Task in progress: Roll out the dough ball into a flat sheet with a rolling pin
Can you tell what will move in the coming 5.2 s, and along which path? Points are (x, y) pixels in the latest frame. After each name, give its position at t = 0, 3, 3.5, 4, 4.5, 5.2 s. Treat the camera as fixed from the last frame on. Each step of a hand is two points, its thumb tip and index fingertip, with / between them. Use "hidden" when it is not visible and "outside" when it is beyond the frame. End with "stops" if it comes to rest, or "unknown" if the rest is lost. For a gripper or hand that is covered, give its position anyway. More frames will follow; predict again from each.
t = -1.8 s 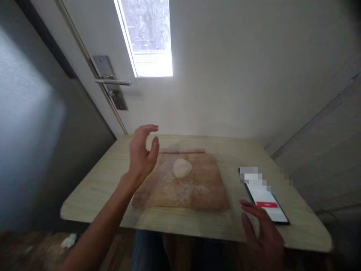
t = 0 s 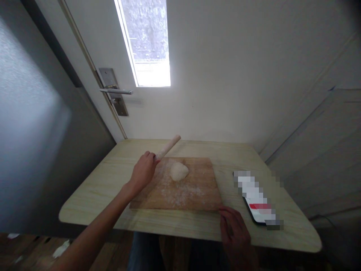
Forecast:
wooden rolling pin: (161, 155) (165, 170) (172, 159) (178, 169) (180, 178) (177, 185)
left hand: (158, 159)/(155, 162) (156, 183)/(158, 176) (164, 170)/(168, 163) (171, 171)/(168, 177) (175, 179)/(172, 179) (168, 159)/(167, 153)
right hand: (224, 219)/(219, 214) (216, 201)/(212, 193) (184, 147)/(182, 146) (190, 160)/(187, 161) (189, 168)/(187, 165) (190, 171)/(190, 173)

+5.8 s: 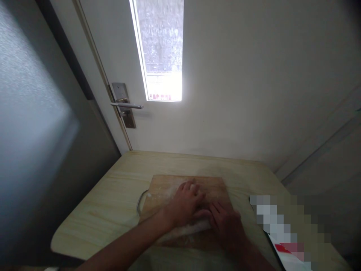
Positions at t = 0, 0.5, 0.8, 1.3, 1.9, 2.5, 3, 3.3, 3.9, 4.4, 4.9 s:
wooden rolling pin: (192, 227) (189, 228) (189, 229) (190, 229) (190, 228) (189, 231) (190, 232) (192, 225) (188, 195) (187, 194) (184, 186)
pale lump of dough: (193, 196) (195, 191) (194, 190) (193, 193) (192, 191) (197, 195) (194, 200) (194, 204) (196, 216) stops
left hand: (206, 211)/(203, 193) (201, 190)/(200, 192) (196, 179)/(199, 187) (202, 186)/(199, 190) (199, 189)/(195, 193) (200, 201)/(204, 192) (201, 202)/(200, 195) (195, 189)/(197, 185) (183, 195)/(177, 196) (182, 198)/(181, 184) (178, 177)/(175, 172)
right hand: (209, 211)/(208, 213) (210, 211)/(208, 213) (210, 212)/(208, 214) (210, 212)/(208, 214) (210, 212)/(207, 214) (210, 212)/(207, 214) (212, 212)/(210, 215) (215, 205)/(212, 209) (198, 184)/(198, 184) (195, 184)/(189, 174) (191, 173)/(187, 164)

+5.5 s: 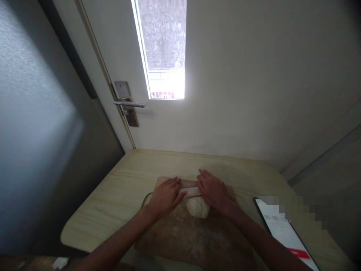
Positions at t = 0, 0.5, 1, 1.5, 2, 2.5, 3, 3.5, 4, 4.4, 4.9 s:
wooden rolling pin: (190, 192) (193, 207) (195, 206) (194, 217) (196, 226) (194, 207) (192, 197) (194, 215) (197, 236) (196, 214) (194, 196)
left hand: (185, 193)/(183, 188) (189, 218)/(186, 202) (189, 197)/(186, 182) (188, 216)/(184, 195) (189, 229)/(186, 202) (187, 205)/(187, 186) (183, 183)/(180, 172) (185, 209)/(182, 191) (186, 234)/(182, 210) (186, 208)/(186, 189) (185, 182)/(183, 173)
right hand: (199, 181)/(197, 180) (208, 195)/(202, 186) (206, 194)/(201, 184) (211, 215)/(205, 197) (211, 223)/(204, 201) (204, 197)/(198, 184) (200, 183)/(197, 172) (207, 206)/(203, 192) (214, 234)/(209, 209) (206, 204)/(203, 187) (200, 180)/(201, 168)

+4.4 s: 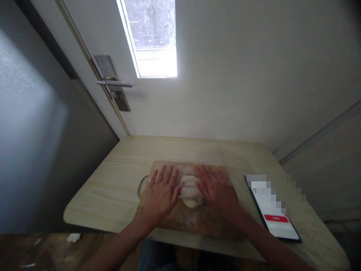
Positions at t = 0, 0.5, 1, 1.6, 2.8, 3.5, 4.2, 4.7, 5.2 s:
wooden rolling pin: (190, 192) (188, 176) (189, 184) (189, 180) (190, 186) (188, 168) (189, 161) (203, 156) (197, 173)
pale lump of dough: (192, 194) (192, 194) (192, 194) (192, 194) (192, 194) (192, 194) (194, 190) (201, 186) (197, 190)
left hand: (180, 187)/(180, 171) (179, 164)/(177, 156) (180, 179)/(179, 169) (181, 172)/(178, 164) (185, 181)/(180, 175) (184, 161)/(181, 162) (187, 203)/(201, 187) (212, 200)/(207, 177) (183, 169)/(183, 153)
right hand: (199, 183)/(197, 168) (194, 162)/(195, 151) (198, 175)/(197, 162) (198, 170)/(199, 155) (200, 182)/(197, 173) (194, 160)/(192, 157) (201, 167)/(202, 166) (216, 168)/(216, 165) (211, 182)/(207, 176)

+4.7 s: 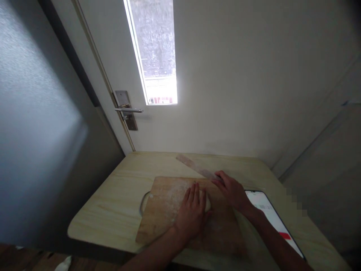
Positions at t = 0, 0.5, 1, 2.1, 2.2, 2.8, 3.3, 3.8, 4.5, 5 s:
wooden rolling pin: (202, 171) (196, 186) (192, 191) (195, 197) (195, 193) (195, 205) (194, 190) (194, 207) (194, 194) (193, 205)
left hand: (212, 215)/(207, 192) (183, 182)/(183, 167) (179, 179)/(182, 171) (187, 186)/(185, 175) (189, 179)/(187, 170) (185, 201)/(181, 188) (188, 176)/(184, 172) (184, 195)/(183, 191) (186, 187)/(183, 182) (186, 195)/(182, 185)
right hand: (214, 182)/(214, 179) (208, 194)/(206, 189) (206, 189)/(207, 194) (209, 195)/(207, 189) (209, 189)/(206, 184) (213, 210)/(208, 198) (206, 181)/(203, 177) (209, 204)/(205, 193) (207, 195)/(206, 192) (207, 198)/(204, 191)

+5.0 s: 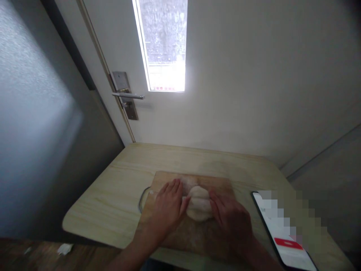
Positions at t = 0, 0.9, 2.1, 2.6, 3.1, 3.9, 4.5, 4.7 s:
wooden rolling pin: (196, 203) (196, 198) (199, 187) (198, 197) (198, 191) (192, 196) (239, 193) (237, 192)
left hand: (189, 193)/(185, 181) (191, 188)/(186, 176) (196, 187)/(187, 177) (198, 194)/(188, 174) (196, 197)/(186, 177) (178, 238)/(191, 224) (206, 198)/(204, 194) (196, 189)/(194, 188)
right hand: (213, 197)/(209, 189) (211, 188)/(209, 187) (213, 187)/(212, 188) (214, 193)/(210, 188) (217, 195)/(212, 195) (222, 207)/(217, 198) (270, 226)/(264, 216) (265, 224)/(260, 214)

